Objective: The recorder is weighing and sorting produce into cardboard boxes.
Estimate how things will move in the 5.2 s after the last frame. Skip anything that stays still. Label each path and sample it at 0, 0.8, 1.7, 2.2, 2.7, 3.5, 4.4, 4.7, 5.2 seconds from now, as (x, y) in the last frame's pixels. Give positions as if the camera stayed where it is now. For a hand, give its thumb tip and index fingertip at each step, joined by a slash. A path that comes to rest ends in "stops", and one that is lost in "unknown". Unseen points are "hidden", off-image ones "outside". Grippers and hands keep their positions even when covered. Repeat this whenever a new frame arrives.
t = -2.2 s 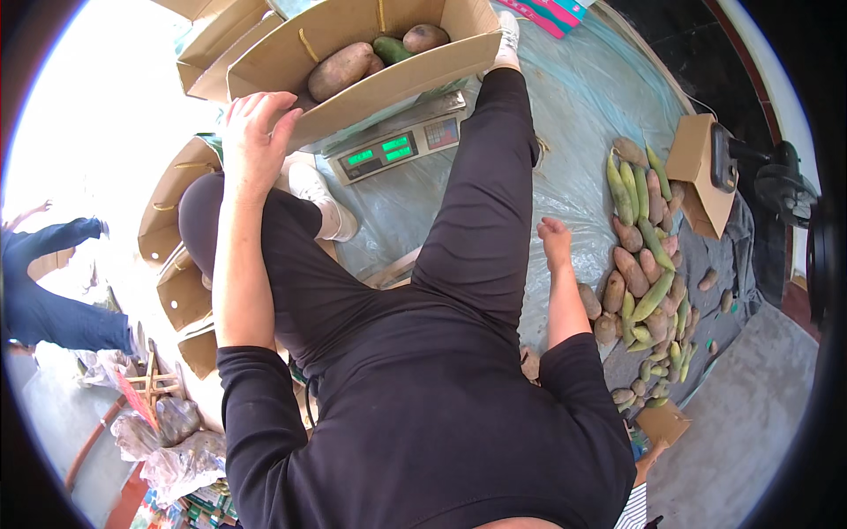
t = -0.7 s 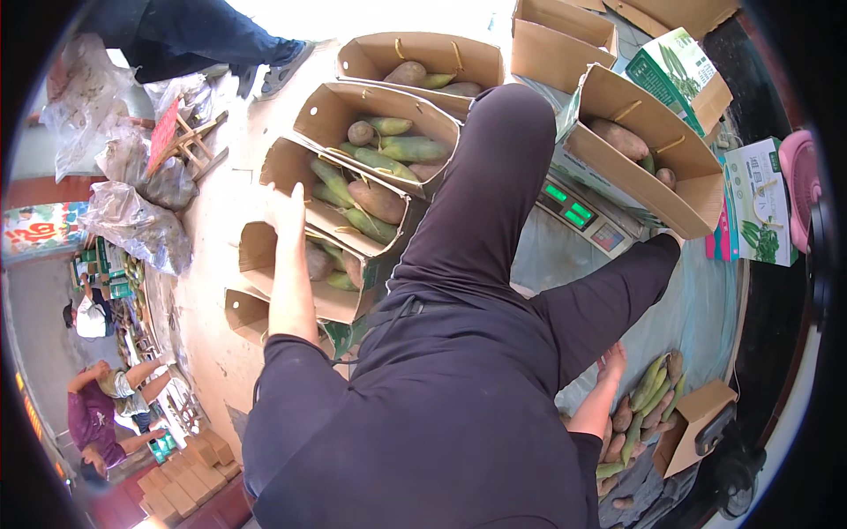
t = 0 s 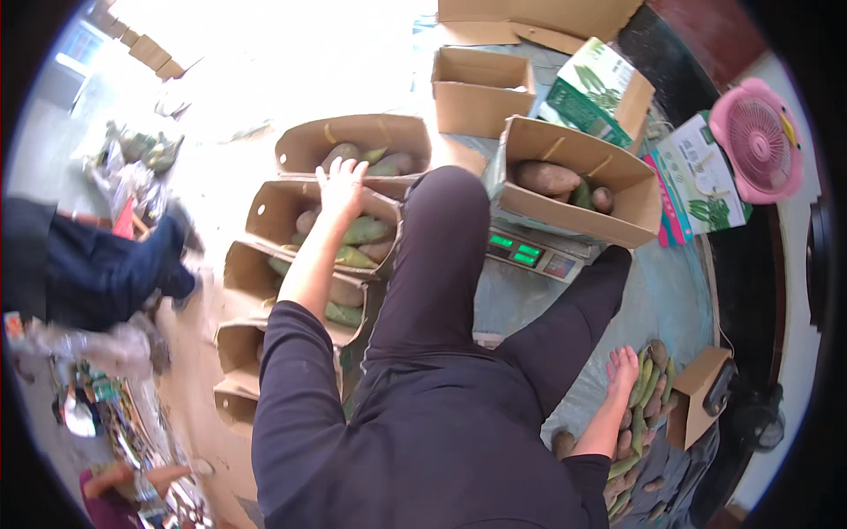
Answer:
cardboard gift box filled with radishes: (576, 183) (576, 183) (570, 185) (570, 186) (548, 158) (353, 30) (324, 130) (317, 137) (334, 117)
cardboard gift box filled with radishes: (353, 148) (349, 165) (356, 168) stops
left hand: (354, 189)/(361, 166) (348, 215)/(353, 214) (371, 185)/(375, 177) (510, 167)/(482, 173) (446, 133)/(444, 134) (240, 41)/(243, 42) (263, 148)/(247, 145) (257, 156)/(243, 155) (319, 122)/(312, 106)
right hand: (621, 348)/(624, 344) (648, 237)/(659, 227) (648, 223)/(659, 217) (645, 220)/(654, 227) (643, 191)/(645, 193) (456, 11)/(465, 18) (388, 117)/(401, 131) (439, 140)/(440, 144) (542, 205)/(540, 208)

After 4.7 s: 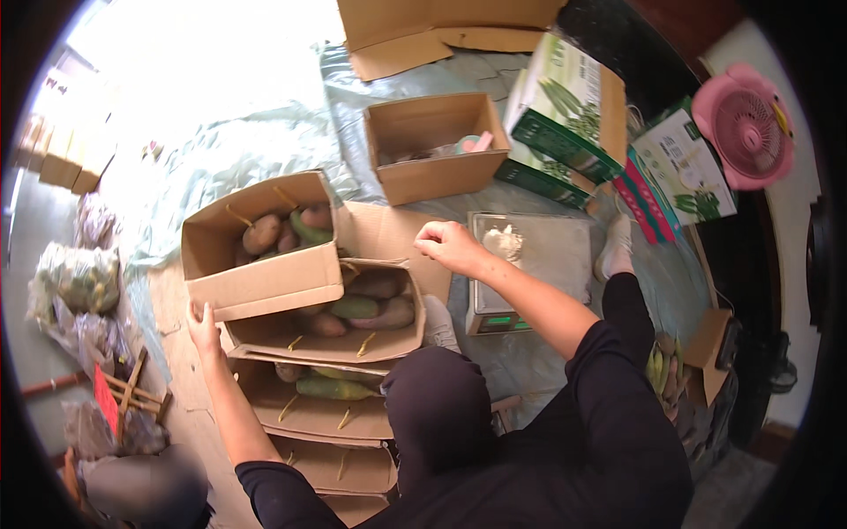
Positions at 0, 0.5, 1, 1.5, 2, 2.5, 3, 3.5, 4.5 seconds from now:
open cardboard gift box with yellow handles: hidden hidden outside outside (612, 462) (618, 445) (737, 398) (656, 355) (595, 281)
left hand: (207, 303)/(191, 299) (262, 260)/(246, 241) (557, 290)/(564, 267) (539, 377)/(554, 354) (545, 386)/(557, 362) (562, 404)/(572, 383) (587, 394)/(622, 371) (543, 350)/(554, 334) (531, 312)/(534, 291)
right hand: (419, 246)/(419, 247) (551, 288)/(547, 290) (617, 317)/(612, 313) (660, 413)/(673, 404) (628, 475)/(640, 479) (626, 461)/(630, 459) (756, 357)/(761, 342) (656, 264)/(643, 253) (661, 335)/(662, 325)

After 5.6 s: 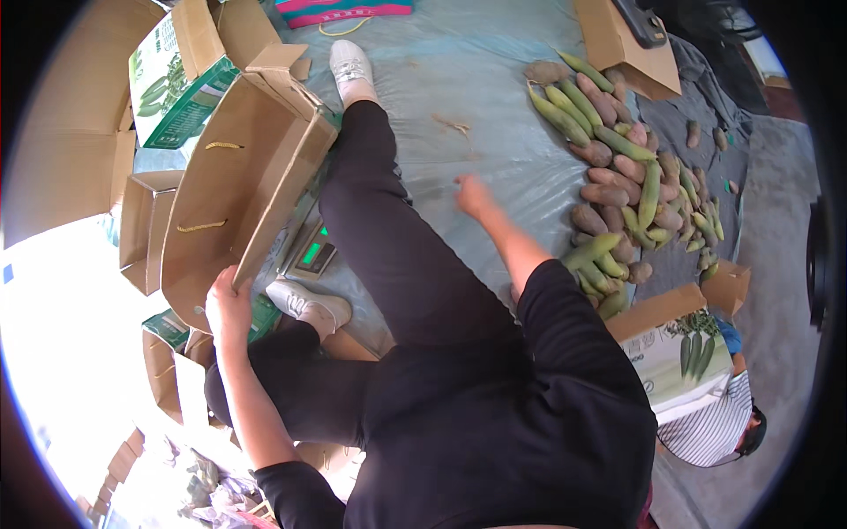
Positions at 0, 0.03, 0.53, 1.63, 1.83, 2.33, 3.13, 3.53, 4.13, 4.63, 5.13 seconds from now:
open cardboard gift box with yellow handles: (245, 198) (247, 196) (243, 203) (194, 238) (194, 238) (194, 238) (241, 189) (242, 197) stops
dry plant scrap: (453, 126) (453, 126) (442, 127) (301, 161) (217, 225) hidden hidden hidden hidden hidden hidden
left hand: (247, 282)/(240, 271) (246, 281)/(240, 270) (246, 292)/(245, 286) (253, 208)/(252, 178) (220, 224)/(228, 207) (114, 374)/(115, 358) (233, 276)/(219, 246) (236, 254)/(221, 216) (160, 335)/(170, 330) (147, 381)/(132, 367) (271, 290)/(240, 251)
right hand: (457, 194)/(456, 185) (462, 185)/(461, 175) (452, 147)/(449, 137) (326, 176)/(288, 141) (268, 264)/(232, 235) (313, 163)/(285, 141) (434, 158)/(436, 144) (421, 126)/(420, 104) (257, 334)/(218, 305) (455, 113)/(458, 95) (500, 85)/(502, 68)

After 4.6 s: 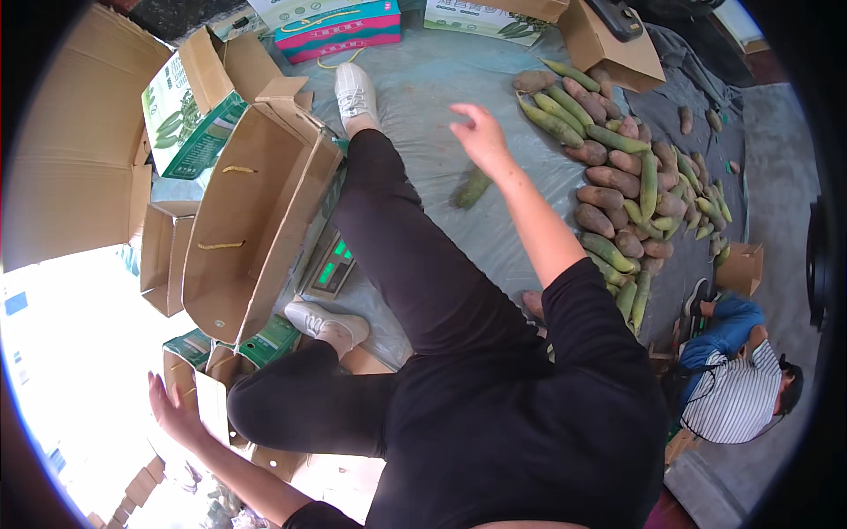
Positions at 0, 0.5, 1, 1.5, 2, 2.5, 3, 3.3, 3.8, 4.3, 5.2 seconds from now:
empty green and white gift box: (492, 16) (492, 16) outside (500, 31) (490, 40) outside (496, 20) stops
long green radish: (471, 185) (471, 185) (471, 185) (471, 185) (471, 185) (471, 185) (471, 185) (471, 185) (485, 180) (434, 88) (283, 199)
left hand: (168, 387)/(154, 373) (291, 299)/(262, 262) (293, 303)/(264, 279) (292, 304)/(263, 278) (293, 301)/(264, 279) (288, 297)/(261, 274) (288, 294)/(259, 273) (289, 298)/(260, 267) (290, 302)/(266, 266) (268, 295)/(270, 271) (272, 291)/(271, 270)
right hand: (452, 127)/(453, 110) (494, 99)/(494, 82) outside (471, 74)/(481, 52) (462, 45)/(470, 44) (492, 7)/(496, 6) (459, 147)/(466, 135) (477, 195)/(504, 192) (476, 195)/(484, 197) (458, 138)/(457, 103) (311, 178)/(298, 158)

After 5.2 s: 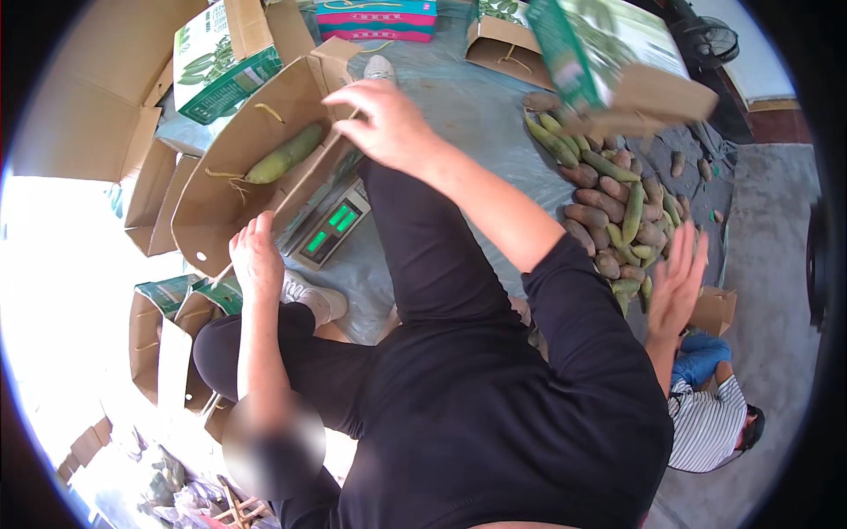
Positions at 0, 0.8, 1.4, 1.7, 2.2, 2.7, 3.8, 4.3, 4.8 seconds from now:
empty green and white gift box: (615, 63) (615, 63) (555, 21) (557, 13) (585, 44) stops
left hand: (266, 237)/(270, 215) (262, 240)/(262, 215) (259, 246)/(258, 224) (261, 241)/(262, 222) (260, 240)/(261, 218) (255, 243)/(254, 220) (255, 239)/(255, 215) stops
right hand: (342, 126)/(334, 104) (515, 122)/(514, 127) (530, 56)/(536, 60) (550, 76)/(557, 69) (588, 61)/(596, 62) (499, 206)/(501, 199) (495, 306)/(491, 298) (469, 271)/(466, 267) (482, 245)/(499, 229)

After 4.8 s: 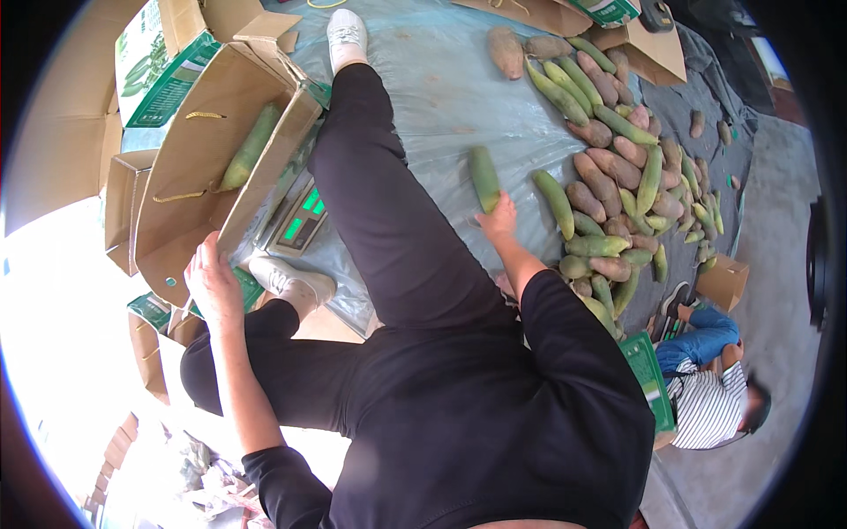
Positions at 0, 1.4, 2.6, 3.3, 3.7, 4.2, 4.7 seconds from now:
open cardboard gift box with yellow handles: (225, 169) (226, 142) (212, 181) (211, 177) stops
green radish: (484, 179) (170, 219) hidden hidden hidden hidden hidden
left hand: (220, 258)/(216, 233) (224, 252)/(218, 227) (214, 259)/(205, 236) (211, 255)/(202, 237) (210, 258)/(202, 239) stops
right hand: (479, 213)/(498, 194) (191, 189)/(190, 180) (530, 255)/(527, 248) (481, 224)/(488, 203) (462, 193)/(479, 167) (462, 186)/(479, 163) (466, 182)/(484, 158)

